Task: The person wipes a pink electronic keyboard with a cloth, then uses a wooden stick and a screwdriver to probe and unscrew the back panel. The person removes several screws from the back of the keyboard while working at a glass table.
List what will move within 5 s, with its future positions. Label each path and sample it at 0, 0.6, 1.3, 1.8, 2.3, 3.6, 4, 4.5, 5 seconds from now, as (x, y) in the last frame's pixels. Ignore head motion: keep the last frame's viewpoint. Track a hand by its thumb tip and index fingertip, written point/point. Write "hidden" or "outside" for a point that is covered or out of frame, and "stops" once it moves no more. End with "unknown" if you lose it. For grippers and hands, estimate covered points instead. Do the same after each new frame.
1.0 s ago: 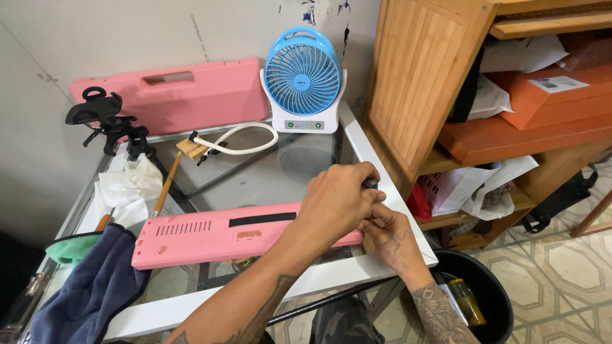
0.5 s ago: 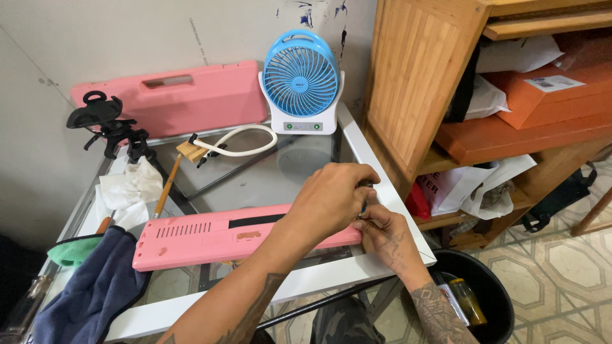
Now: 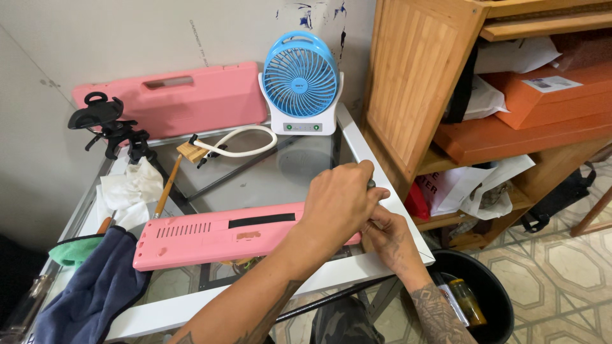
blue and black handled screwdriver: (369, 189) (362, 197) (364, 194) (372, 200) (369, 192) (351, 203) (347, 194) (346, 194) (314, 179)
left hand: (386, 192)/(364, 188) (364, 203)/(368, 186) (374, 198)/(358, 192) (394, 198)/(358, 205) (369, 196)/(365, 189) (358, 189)/(345, 182) (349, 175)/(348, 171) (351, 177)/(350, 174) (293, 170)/(298, 162)
right hand: (358, 223)/(353, 216) (359, 227)/(357, 221) (359, 221)/(356, 217) (367, 226)/(360, 224) (363, 222)/(363, 218) (351, 227)/(354, 223) (349, 225)/(352, 221) (351, 215)/(349, 208) (344, 190)/(339, 188)

